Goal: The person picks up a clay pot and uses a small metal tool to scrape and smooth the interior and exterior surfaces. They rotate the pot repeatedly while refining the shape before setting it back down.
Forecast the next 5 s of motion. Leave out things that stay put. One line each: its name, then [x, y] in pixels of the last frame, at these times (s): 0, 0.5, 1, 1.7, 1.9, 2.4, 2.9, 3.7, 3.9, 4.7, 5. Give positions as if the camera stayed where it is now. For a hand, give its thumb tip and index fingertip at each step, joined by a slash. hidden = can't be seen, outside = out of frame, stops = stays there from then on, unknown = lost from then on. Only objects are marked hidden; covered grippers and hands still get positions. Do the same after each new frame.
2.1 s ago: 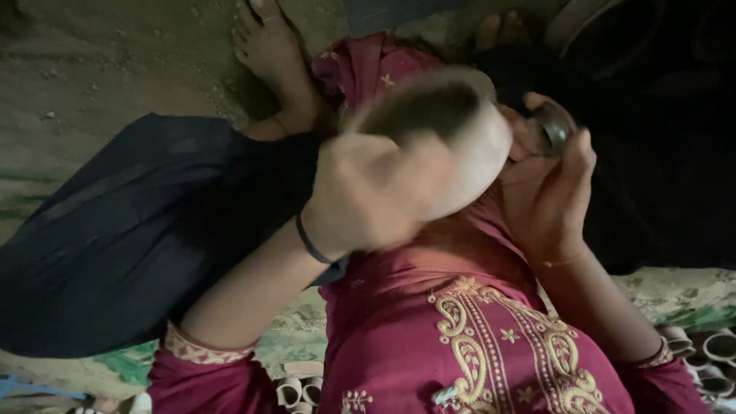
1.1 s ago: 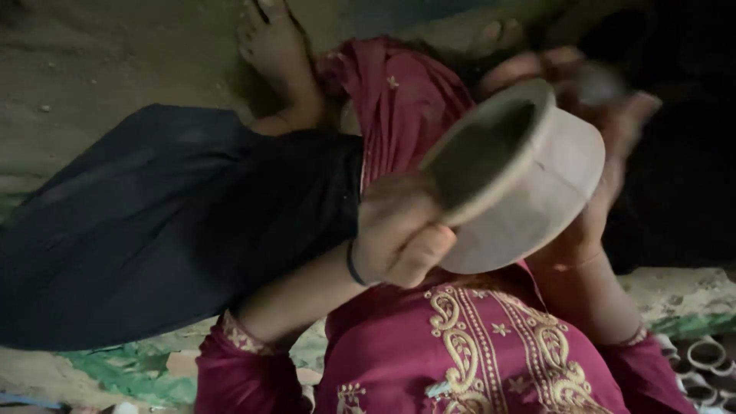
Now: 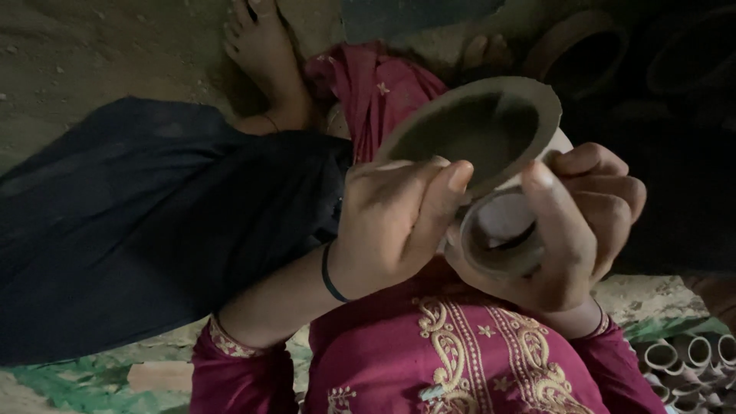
clay pot: [477, 144] [470, 143] [464, 113] [461, 92] [450, 78] [481, 128] [511, 118] [481, 132] [478, 133] [428, 102] [468, 120]
metal ring scraper: [504, 232] [486, 214] [521, 240] [496, 209] [517, 213] [495, 192] [623, 17] [504, 219] [501, 223] [527, 236] [505, 233]
left hand: [463, 174]/[451, 204] [450, 155]/[438, 185] [375, 68]/[380, 122] [367, 22]/[380, 93] outside/[350, 13] [395, 48]/[423, 101] [470, 149]/[428, 156] [425, 178]/[389, 192] [422, 169]/[389, 189] [321, 100]/[333, 156] [363, 106]/[368, 163]
right hand: [453, 210]/[537, 178] [453, 190]/[506, 172] [478, 211]/[532, 189] [476, 176]/[534, 170] [493, 176]/[556, 160] [447, 161]/[532, 147] [655, 47]/outside [442, 191]/[548, 158] [418, 203]/[528, 159] [487, 216]/[544, 176] [465, 197]/[551, 180]

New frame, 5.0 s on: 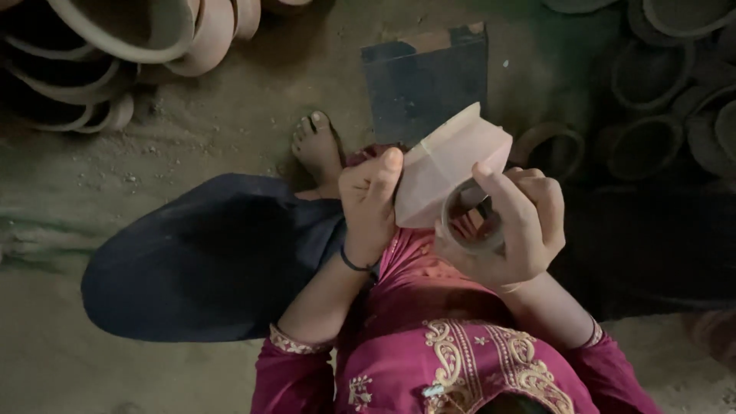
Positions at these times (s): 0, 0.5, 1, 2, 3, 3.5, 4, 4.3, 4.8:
clay pot: [451, 164] [435, 160] [446, 172] [450, 201] [462, 217] [454, 246] [455, 194] [453, 180] [446, 210]
metal ring scraper: [474, 215] [464, 217] [522, 150] [526, 230] [554, 231] [529, 250] [538, 215] [526, 166] [512, 230]
left hand: [388, 156]/[391, 196] [372, 143]/[386, 178] [395, 163]/[411, 180] [404, 159]/[429, 171] [414, 178]/[428, 204] [441, 204]/[459, 219] [386, 156]/[436, 153] [367, 166]/[414, 149] [413, 167]/[432, 194]
right hand: [451, 203]/[486, 172] [453, 204]/[471, 177] [460, 165]/[499, 115] [501, 251]/[520, 190] [534, 248]/[538, 187] [491, 274]/[484, 238] [531, 245]/[531, 185] [562, 162]/[513, 133] [487, 242]/[497, 180]

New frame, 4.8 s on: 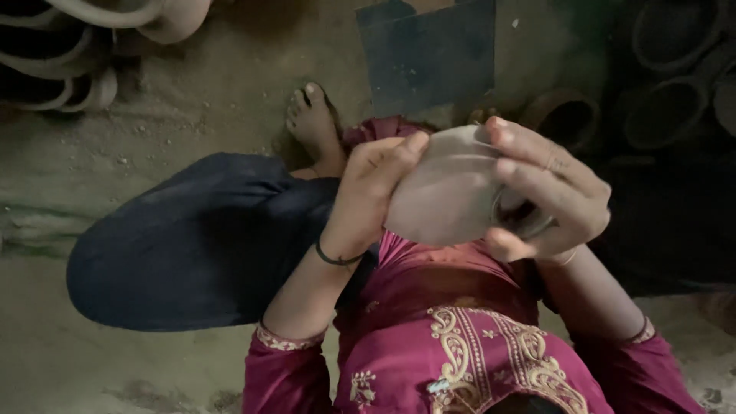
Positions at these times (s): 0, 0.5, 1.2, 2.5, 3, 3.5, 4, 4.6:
clay pot: [449, 186] [459, 197] [449, 191] [459, 175] [443, 200] [468, 174] [449, 183] [463, 175]
metal ring scraper: [522, 207] [459, 225] [477, 208] [548, 192] [482, 219] [556, 164] [490, 189] [547, 171]
left hand: [412, 140]/[434, 169] [457, 167]/[455, 179] [426, 140]/[444, 156] [406, 121]/[431, 148] [426, 149]/[442, 173] [413, 134]/[438, 155] [415, 141]/[434, 168] [404, 143]/[428, 159]
right hand: [493, 221]/[505, 151] [434, 249]/[431, 210] [443, 224]/[434, 196] [525, 219]/[539, 136] [441, 240]/[438, 201] [542, 195]/[544, 112] [450, 209]/[444, 163] [493, 203]/[486, 132]

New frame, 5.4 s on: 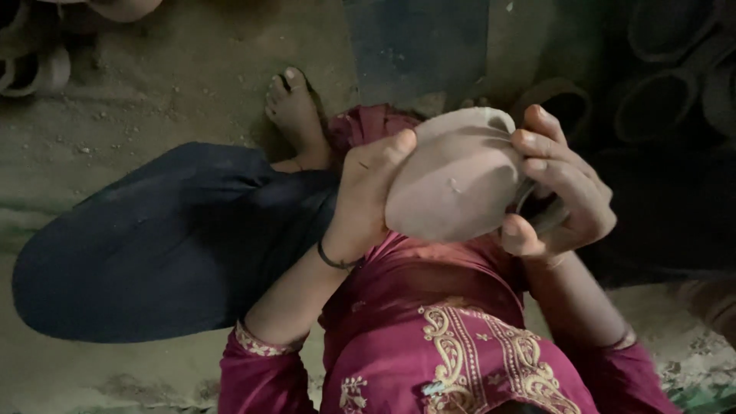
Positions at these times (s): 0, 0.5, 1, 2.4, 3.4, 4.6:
clay pot: [454, 176] [450, 205] [460, 184] [483, 184] [444, 179] [437, 181]
metal ring scraper: [541, 205] [506, 223] [533, 176] [533, 121] [513, 214] [506, 216]
left hand: [399, 139]/[427, 153] [424, 163]/[421, 204] [412, 151]/[429, 186] [460, 230]/[447, 228] [448, 188]/[472, 194] [513, 339]/[479, 229]
right hand: [512, 219]/[540, 150] [463, 241]/[470, 194] [513, 218]/[524, 132] [541, 130]/[507, 118] [505, 240]/[532, 166] [471, 234]/[510, 184]

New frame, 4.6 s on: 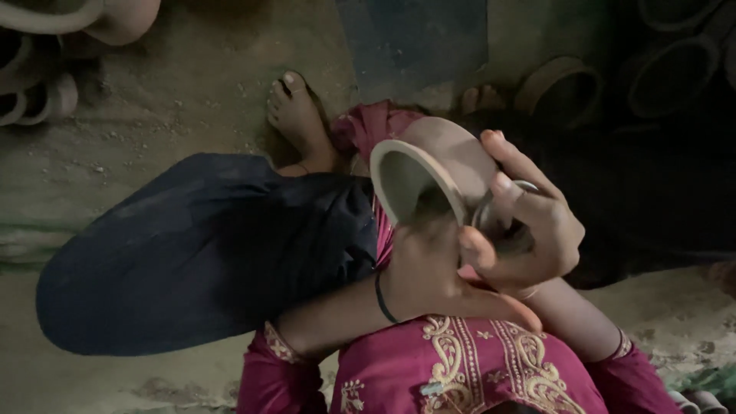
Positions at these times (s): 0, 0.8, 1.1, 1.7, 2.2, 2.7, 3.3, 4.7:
clay pot: [435, 179] [470, 202] [428, 182] [470, 196] [467, 183] [475, 83] [410, 35] [401, 40]
metal ring scraper: [506, 214] [503, 126] [485, 184] [499, 124] [532, 169] outside hidden [448, 29]
left hand: [525, 336]/[483, 225] [508, 279]/[488, 244] [446, 198]/[455, 206] [490, 250]/[473, 245] [459, 216]/[483, 201] [516, 134]/[501, 119] [428, 89]/[428, 86] [442, 56]/[419, 20]
right hand: [472, 235]/[508, 180] [512, 107]/[475, 105] [458, 200]/[477, 144] [511, 101]/[472, 102] [549, 151]/[499, 132] [539, 17]/[492, 13] outside [469, 9]/outside

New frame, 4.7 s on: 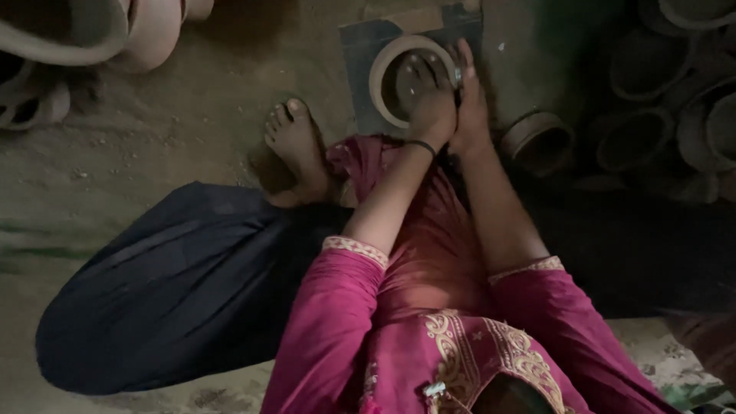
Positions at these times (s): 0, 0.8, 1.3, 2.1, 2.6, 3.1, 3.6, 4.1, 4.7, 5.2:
clay pot: [414, 80] [414, 98] [415, 100] outside outside hidden hidden hidden hidden hidden
metal ring scraper: [458, 76] hidden hidden hidden hidden [582, 142] [519, 231] [457, 265] [537, 198] [477, 260]
clay pot: [538, 143] [538, 143] [538, 143] [560, 144] [563, 140] [475, 113] [456, 214] [430, 248] [472, 186] [447, 237]
left hand: [447, 94]/[430, 58] [442, 127]/[442, 128] [444, 110]/[442, 77] outside outside [434, 82]/[452, 88] [413, 158]/[447, 158] [435, 199]/[448, 198] [398, 150]/[431, 141] [439, 178]/[460, 192]
right hand: [480, 63]/[465, 40] [392, 101]/[382, 83] [467, 101]/[465, 81] [503, 126]/[518, 133] [518, 113]/[521, 124] [631, 128]/[565, 142] [504, 250]/[527, 197] [443, 292]/[440, 238] [539, 206]/[546, 159] [451, 286]/[455, 249]

